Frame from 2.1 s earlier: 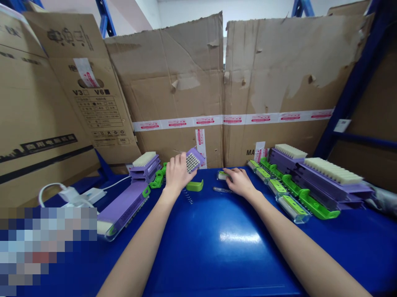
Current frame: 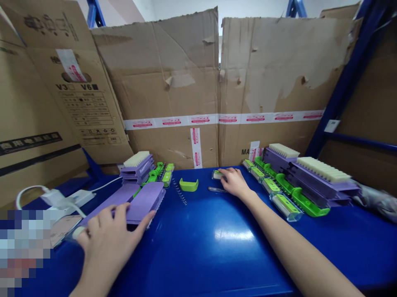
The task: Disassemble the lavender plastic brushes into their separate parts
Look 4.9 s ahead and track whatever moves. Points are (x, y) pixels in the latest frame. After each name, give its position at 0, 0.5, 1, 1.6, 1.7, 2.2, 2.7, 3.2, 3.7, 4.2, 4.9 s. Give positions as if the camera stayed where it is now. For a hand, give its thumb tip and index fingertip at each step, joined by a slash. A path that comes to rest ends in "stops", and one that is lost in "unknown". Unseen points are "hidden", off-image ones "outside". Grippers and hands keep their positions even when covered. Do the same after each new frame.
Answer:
lavender brush body with white bristles: (145, 203) (137, 209) (137, 209) (137, 209) (147, 199) (123, 201) (117, 203) stops
assembled lavender brush with green and clear ends: (110, 204) (109, 209) (145, 200) (207, 217) (201, 219) (201, 219) (201, 219) (196, 177) (203, 164) (209, 165) (209, 165)
green plastic end cap: (189, 186) (189, 186) (189, 186) (189, 186) (189, 186) (189, 186) (189, 186) (189, 186) (189, 186) (189, 186) (185, 175)
left hand: (143, 211)/(124, 205) (110, 215)/(97, 209) (158, 220)/(139, 199) (184, 218)/(179, 200) (165, 208)/(159, 194) (128, 199)/(124, 190) (160, 213)/(156, 190) (188, 192)/(189, 169) (200, 175)/(197, 158) (204, 171)/(200, 162) (183, 184)/(183, 182)

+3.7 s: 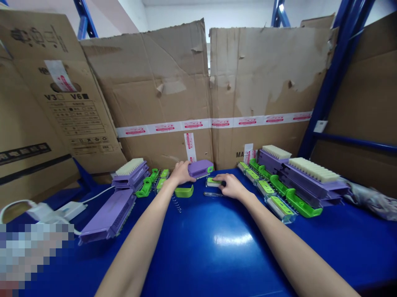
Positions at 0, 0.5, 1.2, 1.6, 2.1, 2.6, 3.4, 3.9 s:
green plastic end cap: (184, 191) (184, 191) (179, 181) (139, 196) (140, 195) (142, 192) (143, 192) (140, 203)
left hand: (195, 180)/(192, 163) (198, 176)/(195, 167) (177, 191)/(177, 188) (145, 206)/(143, 207) (140, 206)/(140, 204) (140, 203)/(143, 201) (142, 203)/(144, 197) (118, 218)/(104, 208)

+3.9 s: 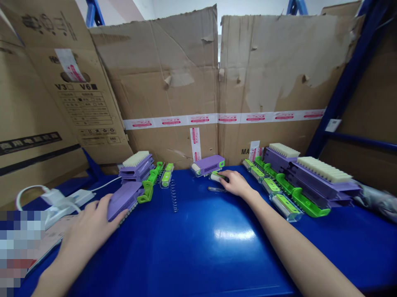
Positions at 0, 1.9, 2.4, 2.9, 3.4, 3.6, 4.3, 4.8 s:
left hand: (125, 206)/(112, 196) (132, 156)/(137, 170) (141, 157)/(145, 166) (142, 156)/(145, 166) (144, 154)/(147, 165) (144, 154)/(147, 165) (139, 156)/(140, 166) (138, 188)/(125, 185)

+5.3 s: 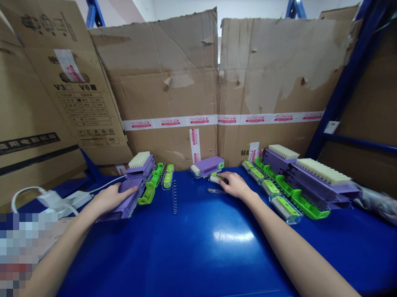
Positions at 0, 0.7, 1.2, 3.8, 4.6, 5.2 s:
green plastic end cap: (146, 196) (146, 196) (146, 196) (146, 196) (146, 196) (151, 188)
left hand: (138, 185)/(127, 186) (141, 187)/(128, 185) (140, 191)/(127, 187) (150, 169)/(123, 166) (140, 186)/(117, 179) (157, 206)/(166, 197)

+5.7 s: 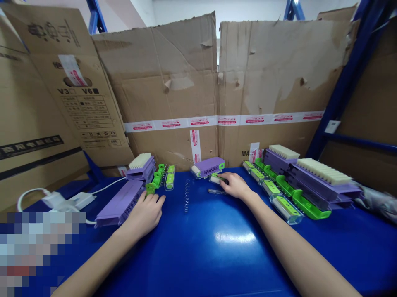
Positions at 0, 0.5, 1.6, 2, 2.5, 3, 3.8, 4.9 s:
metal coil spring: (187, 196) (190, 183) hidden hidden (153, 205) stops
green roller piece with clear cover: (217, 179) (217, 179) (212, 178) (203, 177) (190, 197) (170, 196) (167, 191) (165, 195)
left hand: (159, 206)/(165, 197) (192, 201)/(192, 192) (159, 201)/(156, 204) (167, 193)/(161, 193) (191, 204)/(189, 197) (173, 203)/(167, 202) (180, 196)/(172, 189) (204, 172)/(196, 164)
right hand: (220, 181)/(216, 177) (219, 183)/(215, 177) (216, 182)/(212, 176) (206, 184)/(204, 179) (192, 199)/(188, 193) (203, 188)/(198, 186) (214, 181)/(210, 178) (227, 177)/(225, 175)

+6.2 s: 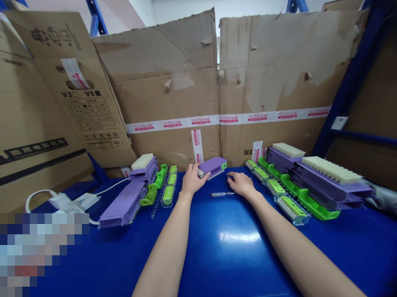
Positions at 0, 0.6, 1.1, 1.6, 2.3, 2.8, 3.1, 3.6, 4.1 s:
assembled lavender brush with green and clear ends: (212, 167) (210, 168) (211, 167) (214, 167) (218, 171) stops
right hand: (229, 178)/(227, 175) (229, 178)/(227, 176) (229, 178)/(227, 176) (229, 173)/(229, 172) (223, 169)/(231, 159) (229, 162)/(227, 167) stops

